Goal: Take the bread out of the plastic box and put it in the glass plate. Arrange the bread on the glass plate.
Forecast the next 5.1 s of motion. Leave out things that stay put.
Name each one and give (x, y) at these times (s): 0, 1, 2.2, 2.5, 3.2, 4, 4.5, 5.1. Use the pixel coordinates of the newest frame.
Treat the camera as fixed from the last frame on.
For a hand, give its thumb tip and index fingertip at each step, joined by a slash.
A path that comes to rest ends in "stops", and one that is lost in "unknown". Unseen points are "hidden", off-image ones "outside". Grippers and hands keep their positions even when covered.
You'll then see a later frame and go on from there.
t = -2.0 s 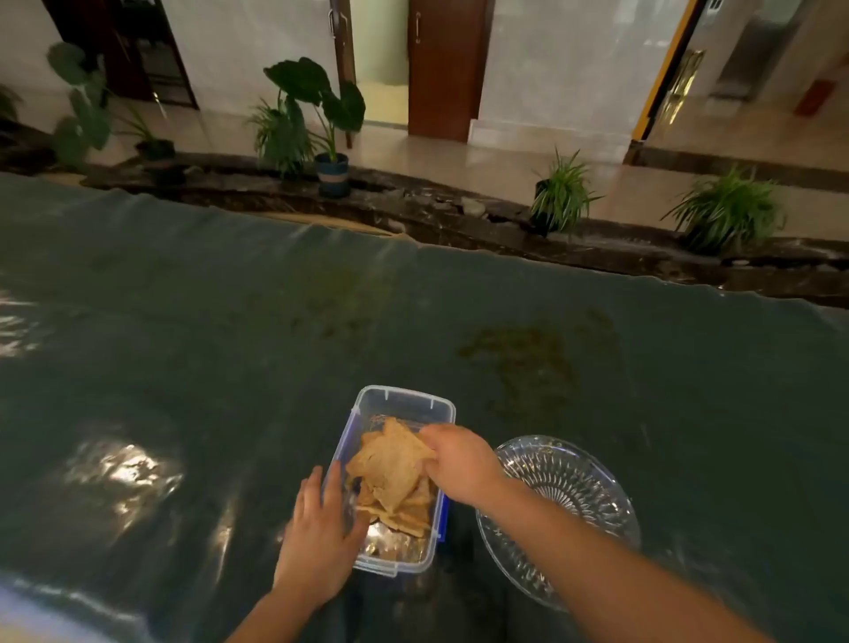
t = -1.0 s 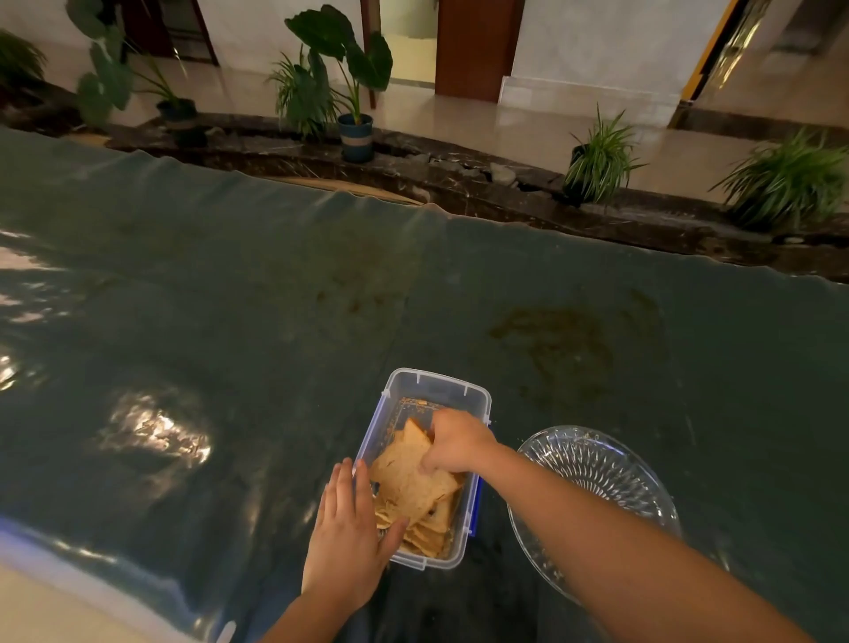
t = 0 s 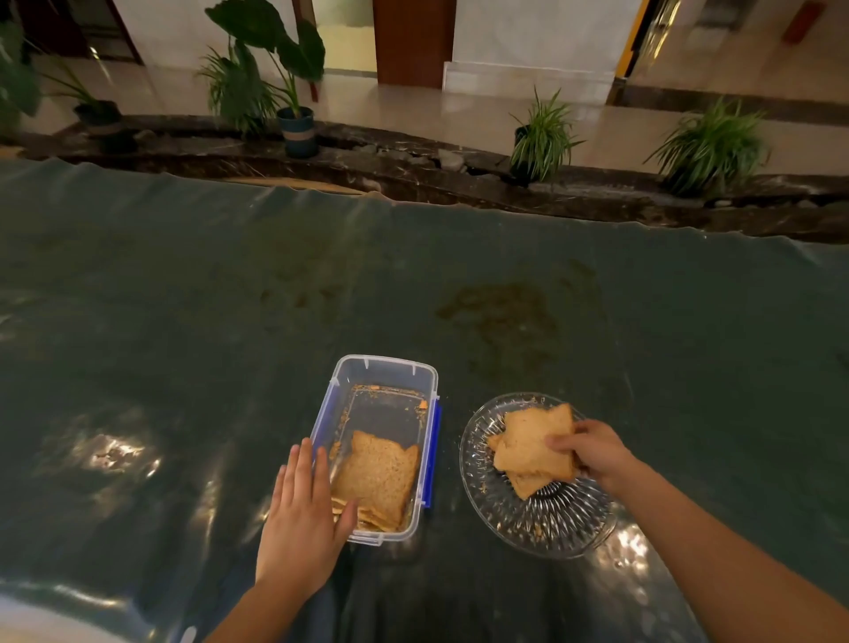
small stack of bread slices: (533, 447) (540, 443) (540, 443) (540, 443) (540, 443) (540, 443) (566, 401) (551, 424)
square slice of brown bread: (375, 477) (368, 479) (523, 433) (538, 462) (546, 465) (543, 455) (541, 449) (559, 491)
left hand: (355, 497)/(316, 451) (353, 498)/(320, 452) (357, 497)/(321, 448) (356, 495)/(322, 449) (495, 479)/(484, 438) (510, 452)/(510, 435) (516, 444)/(506, 422) (528, 460)/(521, 449)
right hand: (546, 446)/(559, 436) (372, 460)/(375, 440) (527, 420)/(536, 411) (545, 455)/(555, 448) (567, 465)/(576, 453) (545, 448)/(561, 438) (549, 451)/(570, 422) (570, 465)/(568, 452)

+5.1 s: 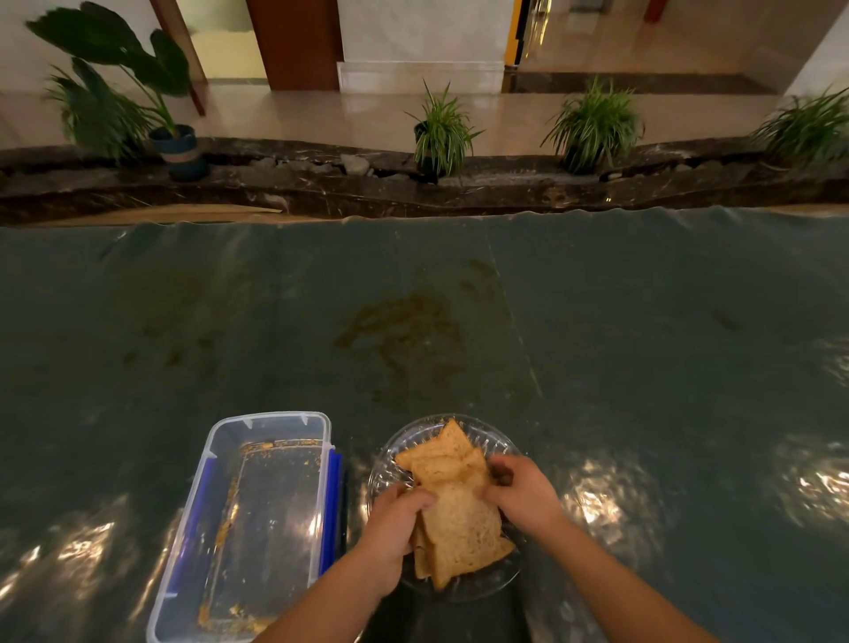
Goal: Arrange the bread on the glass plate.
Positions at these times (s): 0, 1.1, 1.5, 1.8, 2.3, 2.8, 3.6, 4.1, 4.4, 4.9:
small stack of bread slices: (443, 461) (441, 458) (444, 458) (444, 458) (444, 458) (444, 458) (444, 471) (449, 464) (450, 468) (455, 490)
square slice of brown bread: (464, 530) (451, 531) (447, 529) (448, 531) (443, 549) stops
left hand: (434, 498)/(430, 484) (433, 477)/(421, 438) (422, 516)/(419, 487) (423, 517)/(414, 488) (420, 534)/(404, 499) (429, 544)/(418, 509) (423, 487)/(422, 462) (428, 471)/(402, 429) (421, 492)/(420, 465) (406, 525)/(406, 509)
right hand: (480, 491)/(477, 476) (458, 492)/(474, 462) (460, 509)/(481, 488) (460, 521)/(479, 491) (463, 549)/(480, 505) (478, 541)/(483, 525) (465, 502)/(470, 483) (473, 466)/(473, 441) (482, 483)/(480, 463) (462, 537)/(474, 530)

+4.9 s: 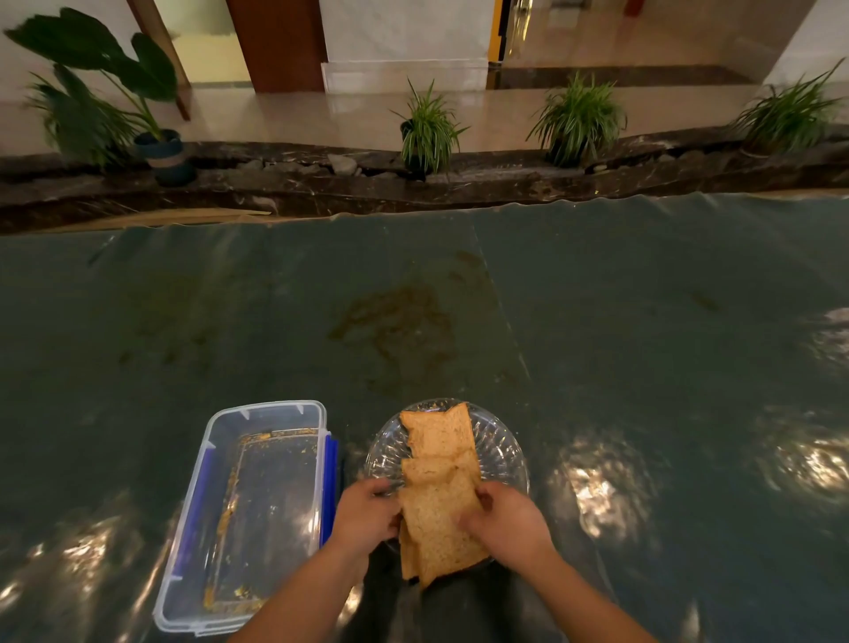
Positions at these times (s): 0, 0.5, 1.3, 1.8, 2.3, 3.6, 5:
square slice of brown bread: (444, 526) (471, 498) (487, 457) (480, 462) (479, 463) (470, 462) (470, 468)
square slice of brown bread: hidden (415, 503) (416, 469) (408, 471) (415, 475) (420, 473) (422, 474)
left hand: (402, 504)/(402, 488) (401, 467)/(403, 455) (393, 449)/(373, 423) (382, 466)/(370, 428) (389, 461)/(369, 429) (439, 511)/(417, 424) (424, 521)/(416, 427)
right hand: (456, 513)/(468, 505) (485, 488)/(498, 489) (502, 445)/(512, 443) (497, 448)/(503, 443) (497, 448)/(509, 444) (450, 478)/(461, 423) (476, 519)/(458, 422)

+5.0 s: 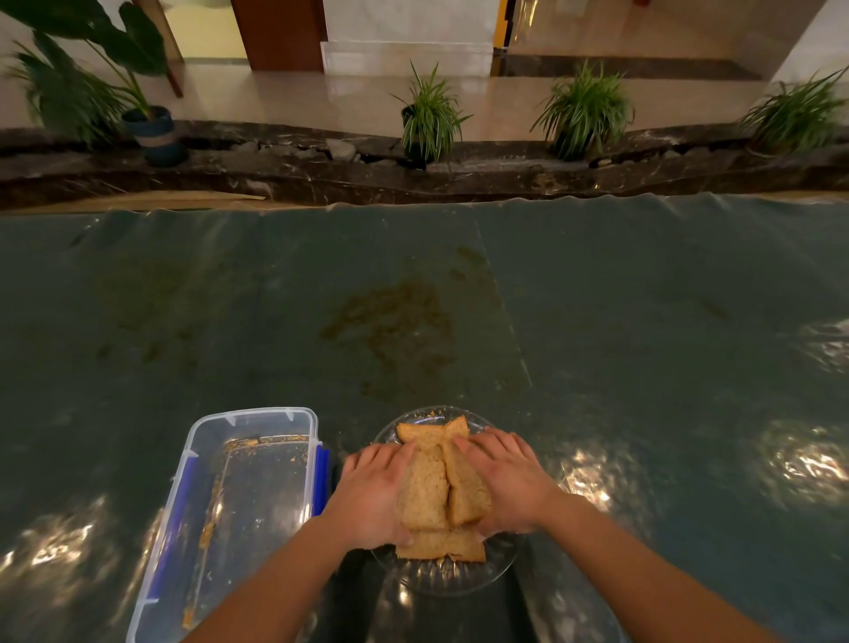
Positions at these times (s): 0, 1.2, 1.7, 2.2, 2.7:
left hand: (419, 539)/(412, 437) (401, 520)/(383, 450) (410, 572)/(418, 536) (406, 570)/(417, 536) (402, 564)/(413, 545)
right hand: (474, 538)/(457, 433) (491, 514)/(495, 482) (475, 555)/(481, 540) (480, 555)/(485, 554) (482, 550)/(489, 555)

